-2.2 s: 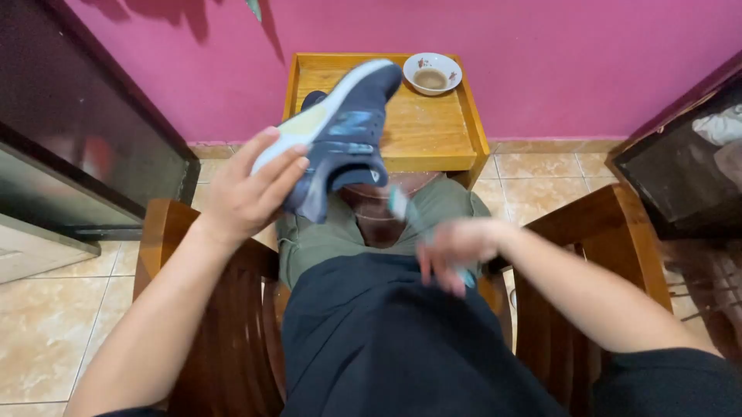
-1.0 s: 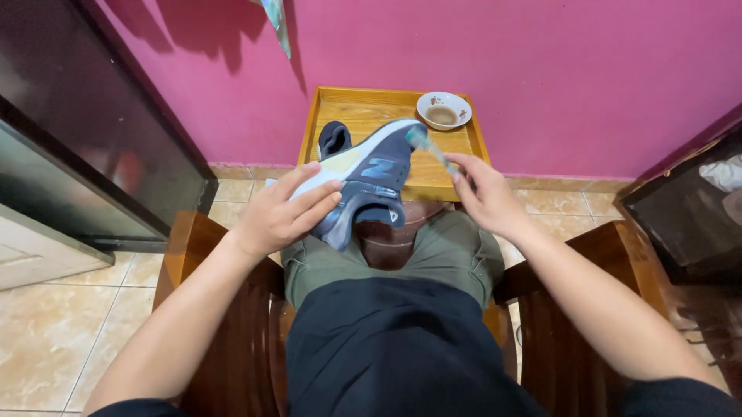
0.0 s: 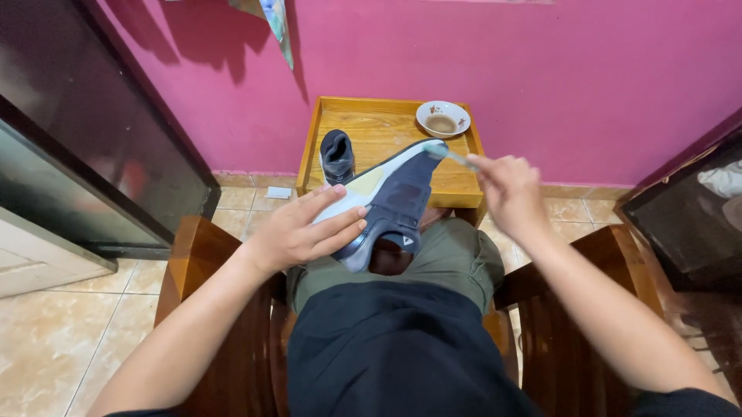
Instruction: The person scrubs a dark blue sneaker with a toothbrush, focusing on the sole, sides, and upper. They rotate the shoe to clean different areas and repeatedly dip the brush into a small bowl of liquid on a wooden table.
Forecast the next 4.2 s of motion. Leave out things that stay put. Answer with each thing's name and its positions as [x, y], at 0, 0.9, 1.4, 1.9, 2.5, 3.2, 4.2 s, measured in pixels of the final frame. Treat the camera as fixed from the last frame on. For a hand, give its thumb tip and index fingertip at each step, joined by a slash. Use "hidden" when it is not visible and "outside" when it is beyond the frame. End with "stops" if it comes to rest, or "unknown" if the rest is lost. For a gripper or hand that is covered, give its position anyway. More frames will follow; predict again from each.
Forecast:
dark blue sneaker with white sole: [383, 202] [378, 209] [401, 222] [403, 214] [398, 208] [372, 177] [385, 193]
teal toothbrush: [457, 159] [413, 204] [468, 172] [494, 174] [500, 170] [408, 213] [395, 221]
left hand: [348, 222]/[368, 223] [346, 233]/[365, 231] [359, 248]/[373, 255] [331, 217]/[351, 189] [364, 227]/[318, 155] [370, 228]/[325, 186] [376, 236]/[361, 213]
right hand: [480, 176]/[470, 164] [428, 222]/[418, 206] [477, 177]/[469, 176] [507, 164]/[468, 180] [510, 179]/[471, 173] [422, 248]/[417, 217] [415, 245]/[400, 222]

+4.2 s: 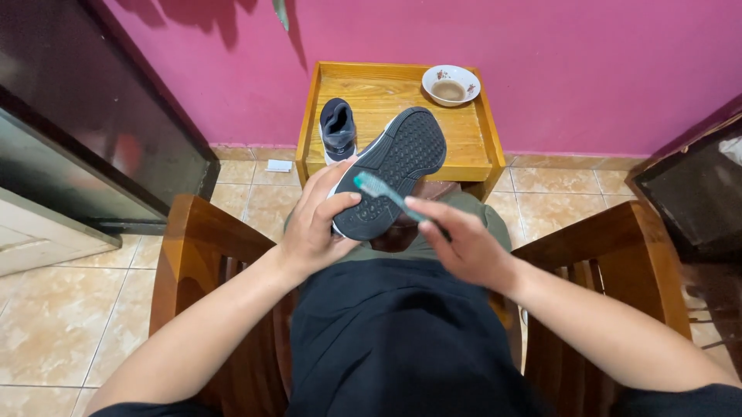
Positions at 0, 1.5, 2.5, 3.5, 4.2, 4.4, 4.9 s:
dark blue sneaker with white sole: [387, 171] [389, 179] [387, 181] [370, 223] [368, 219] stops
teal toothbrush: [398, 200] [462, 137] [396, 226] [433, 182] [419, 209] [416, 216] [410, 214]
left hand: [377, 217]/[361, 195] [373, 225]/[362, 204] [381, 224]/[353, 163] [379, 256]/[384, 186] [377, 250]/[380, 181] [373, 250]/[380, 182] [362, 254]/[368, 172]
right hand: [419, 226]/[403, 202] [474, 172]/[468, 144] [425, 242]/[405, 223] [457, 187]/[447, 178] [443, 207]/[430, 195] [440, 211]/[429, 202] [435, 209]/[429, 200]

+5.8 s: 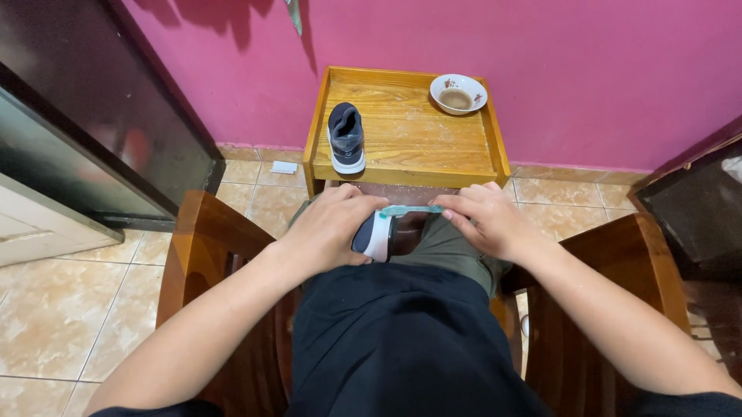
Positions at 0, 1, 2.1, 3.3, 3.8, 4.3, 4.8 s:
dark blue sneaker with white sole: [372, 234] [424, 182] [415, 183] [417, 178] [410, 173] [379, 166] [360, 168]
teal toothbrush: [420, 210] [488, 225] [458, 207] [468, 212] [466, 200] [458, 192] [451, 190]
left hand: [362, 261]/[383, 202] [455, 259]/[385, 154] [424, 242]/[426, 162] [418, 225]/[419, 184] [436, 223]/[411, 176] [435, 194]/[425, 136] [411, 204]/[410, 131]
right hand: [445, 214]/[434, 202] [409, 232]/[472, 170] [485, 203]/[482, 195] [478, 216]/[476, 198] [476, 206]/[474, 191] [484, 193]/[488, 185] [493, 192]/[494, 185]

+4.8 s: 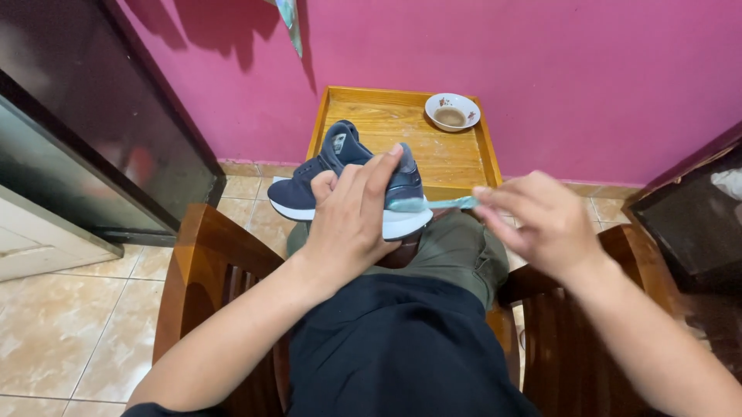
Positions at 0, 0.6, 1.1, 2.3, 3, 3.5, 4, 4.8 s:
dark blue sneaker with white sole: [354, 183] [378, 184] [391, 186] [397, 184] [413, 212] [431, 204] [414, 228] [405, 198]
teal toothbrush: [441, 204] [478, 185] [488, 184] [481, 178] [543, 176] [572, 152] [534, 157] [541, 156]
left hand: [402, 217]/[399, 148] [419, 222]/[394, 163] [418, 228]/[388, 179] [426, 237]/[389, 184] [446, 255]/[454, 191] [428, 239]/[393, 136] [403, 255]/[401, 191] [398, 228]/[377, 178]
right hand: [481, 205]/[481, 198] [516, 186]/[519, 178] [522, 185]/[526, 172] [491, 192]/[487, 180] [450, 239]/[493, 200] [508, 189]/[527, 178] [495, 194]/[500, 187] [499, 179]/[504, 178]

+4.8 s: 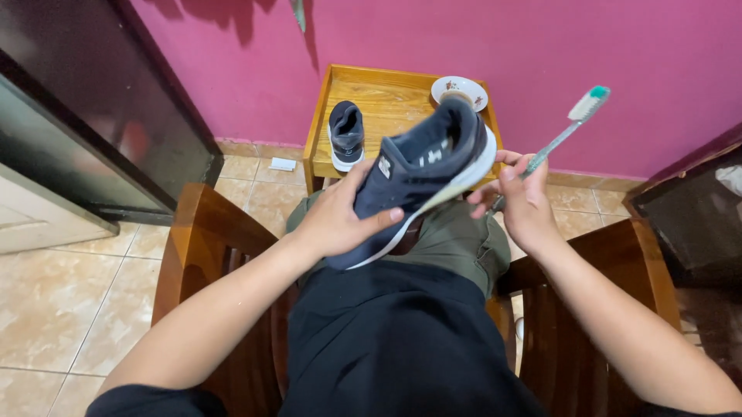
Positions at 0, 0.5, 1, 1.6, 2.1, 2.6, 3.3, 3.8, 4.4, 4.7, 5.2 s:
dark blue sneaker with white sole: [412, 183] [398, 172] [395, 167] [398, 171] [399, 174] [402, 176] [405, 179] [404, 182] [393, 189] [393, 203] [386, 184]
teal toothbrush: [554, 144] [489, 137] [454, 168] [457, 164] [480, 142] [486, 143] [496, 136] [462, 182] [446, 187] [434, 200] [416, 206]
left hand: [403, 214]/[382, 161] [390, 193]/[376, 161] [385, 186]/[371, 163] [388, 189]/[375, 164] [389, 195]/[375, 163] [389, 199]/[379, 164] [390, 201]/[378, 166] [394, 202]/[379, 168] [392, 209]/[370, 169] [388, 225]/[373, 175] [372, 217]/[350, 167]
right hand: [509, 167]/[514, 166] [503, 170]/[503, 144] [475, 194]/[469, 178] [473, 193]/[469, 173] [498, 173]/[495, 154] [507, 172]/[499, 156] [520, 166]/[514, 149] [492, 191]/[484, 186] [481, 196]/[470, 187] [472, 203]/[462, 194] [449, 226]/[433, 210]

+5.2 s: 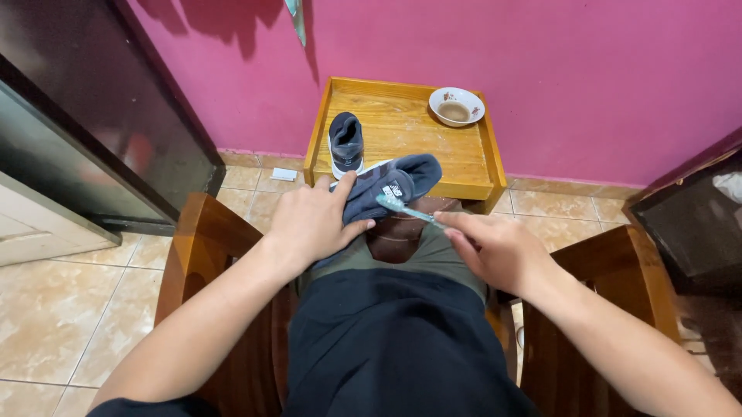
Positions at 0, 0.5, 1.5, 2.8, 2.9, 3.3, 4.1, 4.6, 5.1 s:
dark blue sneaker with white sole: [385, 192] [387, 170] [426, 199] [393, 180] [391, 181] [391, 178] [390, 178] [390, 171] [392, 184]
teal toothbrush: [415, 213] [487, 161] [545, 148] [409, 217] [441, 174] [415, 215] [468, 145] [470, 143] [410, 207]
left hand: [372, 224]/[350, 175] [363, 214]/[347, 148] [371, 235]/[368, 153] [362, 219]/[355, 179] [360, 216]/[354, 176] [359, 212]/[352, 171] [351, 216]/[352, 172] [356, 215]/[349, 168] [363, 221]/[357, 177]
right hand: [447, 232]/[432, 217] [506, 188]/[498, 187] [502, 173]/[512, 174] [450, 231]/[433, 218] [468, 204]/[457, 182] [458, 227]/[440, 216] [497, 180]/[487, 160] [496, 181]/[485, 159] [449, 227]/[437, 210]

